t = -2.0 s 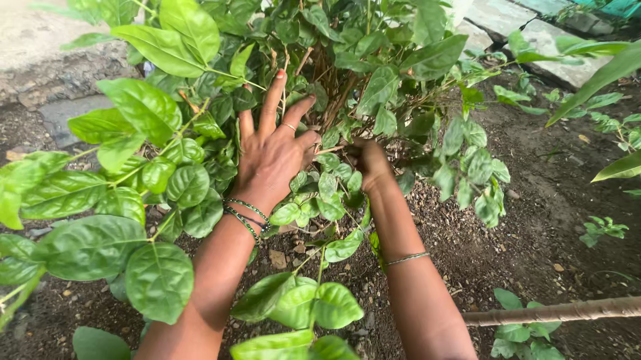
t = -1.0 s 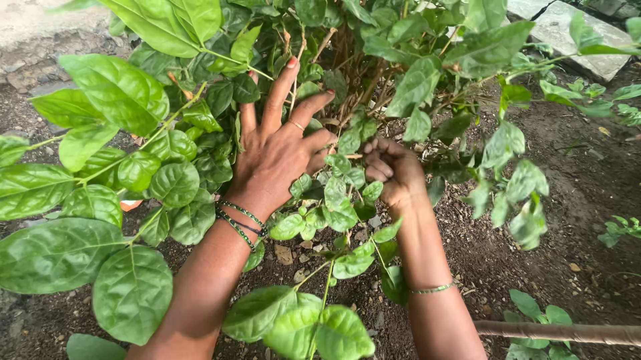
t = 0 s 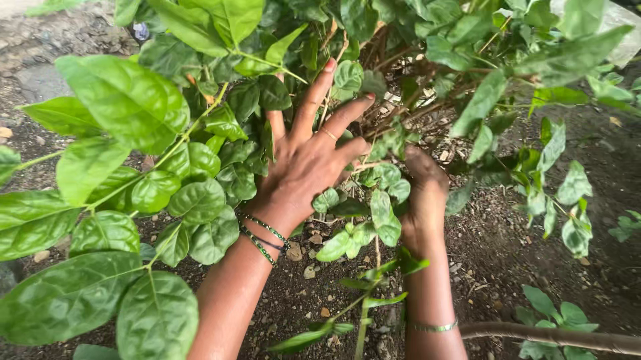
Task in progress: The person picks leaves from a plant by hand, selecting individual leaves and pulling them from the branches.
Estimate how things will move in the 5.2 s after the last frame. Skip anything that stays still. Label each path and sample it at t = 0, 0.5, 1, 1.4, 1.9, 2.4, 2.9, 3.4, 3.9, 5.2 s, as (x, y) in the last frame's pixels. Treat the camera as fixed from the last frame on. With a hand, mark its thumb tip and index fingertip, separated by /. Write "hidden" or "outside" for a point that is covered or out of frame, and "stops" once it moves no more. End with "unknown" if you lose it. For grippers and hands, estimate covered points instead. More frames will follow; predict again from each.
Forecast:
left hand: (338, 157)/(348, 158) (357, 175)/(346, 156) (346, 160)/(352, 151) (341, 172)/(349, 154) (376, 174)/(359, 110) (383, 179)/(359, 170) (337, 191)/(341, 178) (340, 199)/(331, 181) (341, 198)/(329, 185) (340, 200)/(324, 188)
right hand: (410, 157)/(403, 146) (394, 151)/(394, 144) (398, 139)/(397, 147) (399, 136)/(400, 131) (381, 150)/(382, 142) (391, 163)/(386, 165) (388, 144)/(378, 127) (389, 103)/(394, 100) (388, 117)/(387, 122) (432, 198)/(424, 173)

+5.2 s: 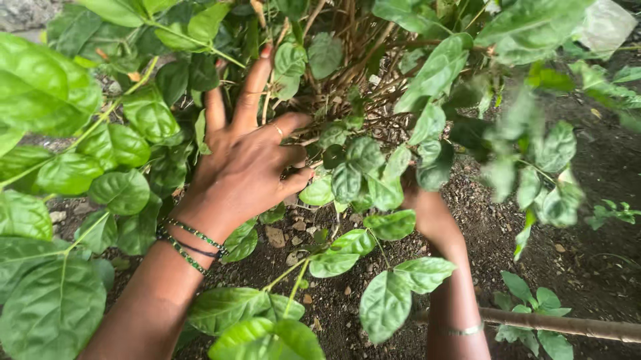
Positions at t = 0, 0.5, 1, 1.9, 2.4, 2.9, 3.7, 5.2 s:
leafy green shrub: (325, 70) (328, 73) (324, 77) (300, 88) (325, 134) (363, 113) (363, 113) (349, 91)
left hand: (310, 182)/(293, 170) (303, 182)/(287, 173) (304, 175)/(291, 166) (288, 164)/(280, 151) (341, 128)/(343, 82) (181, 231)/(194, 217) (263, 194)/(249, 172) (236, 211)/(235, 196)
right hand: (406, 185)/(399, 161) (380, 115)/(378, 108) (379, 121)/(380, 114) (420, 156)/(421, 149) (264, 290)/(266, 287) (189, 254)/(198, 241) (291, 260)/(293, 261) (173, 101)/(176, 92)

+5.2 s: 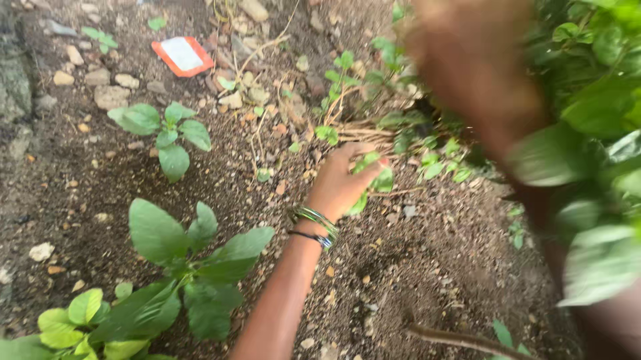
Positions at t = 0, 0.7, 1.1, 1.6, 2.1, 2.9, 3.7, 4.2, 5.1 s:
leafy green shrub: (561, 110) (576, 119) (589, 125) (565, 132) (570, 129) (566, 118) (591, 130) (588, 127) (579, 129)
left hand: (383, 164)/(370, 149) (486, 126)/(488, 117) (554, 100)/(534, 89) (522, 122)/(509, 109) (511, 115)/(499, 110) (384, 23)/(386, 10) (569, 40)/(569, 41) (530, 51)/(526, 59) unknown
right hand: (430, 36)/(434, 30) outside outside outside outside outside outside outside outside

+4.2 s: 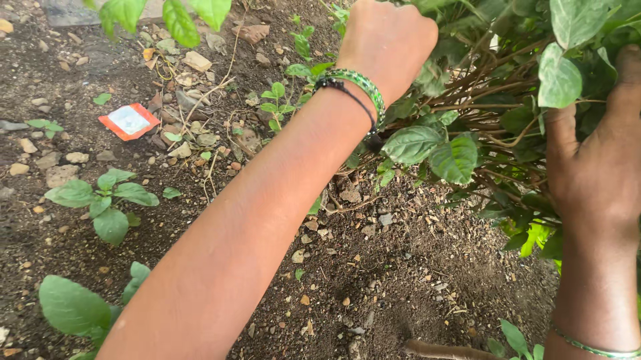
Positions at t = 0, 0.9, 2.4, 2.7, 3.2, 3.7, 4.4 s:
broad green leaf: hidden hidden hidden hidden hidden (373, 66) (366, 89)
right hand: (556, 92)/(631, 60) (565, 103)/(627, 67) (574, 122)/(640, 79) (573, 121)/outside (568, 118)/outside (572, 114)/(637, 75) (570, 122)/(635, 77)

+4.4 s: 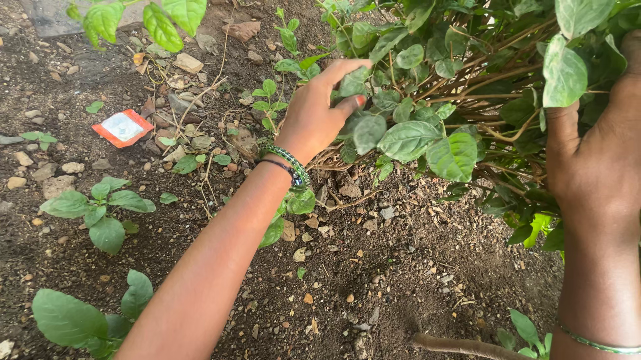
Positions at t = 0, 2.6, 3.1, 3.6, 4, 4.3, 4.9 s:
leafy green shrub: (491, 90) hidden hidden hidden (505, 95) (498, 87) (500, 87)
broad green leaf: (354, 82) (348, 149) (350, 174) (277, 178) (217, 181) (182, 183) (182, 183)
left hand: (366, 105)/(367, 65) (343, 127)/(344, 125) (346, 148)/(347, 153) (320, 159)/(314, 172) (196, 150)/(157, 137) (278, 98)/(261, 76) (399, 86)/(421, 65)

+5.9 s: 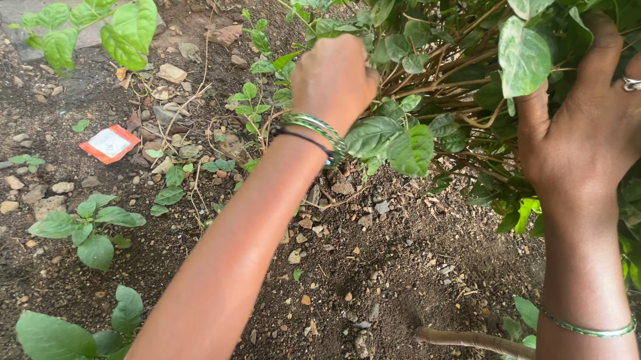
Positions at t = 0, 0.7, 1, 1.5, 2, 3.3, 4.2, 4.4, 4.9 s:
leafy green shrub: (466, 80) (465, 83) (466, 81) (472, 86) (472, 81) (467, 89) (471, 91) stops
left hand: (368, 65)/(357, 64) (219, 9)/(220, 15) (365, 58)/(359, 63) (436, 114)/(438, 100) (454, 139)/(454, 127) (477, 162)/(464, 156) (417, 132)/(407, 130) (418, 143)/(411, 146) (272, 188)/(266, 195)
right hand: (534, 104)/(595, 49) (535, 100)/(595, 49) (537, 103)/(599, 51) (540, 103)/(611, 47) (540, 106)/(607, 53) (551, 100)/(629, 45) (545, 99)/(611, 40) (545, 99)/(614, 41) (545, 102)/(630, 40)

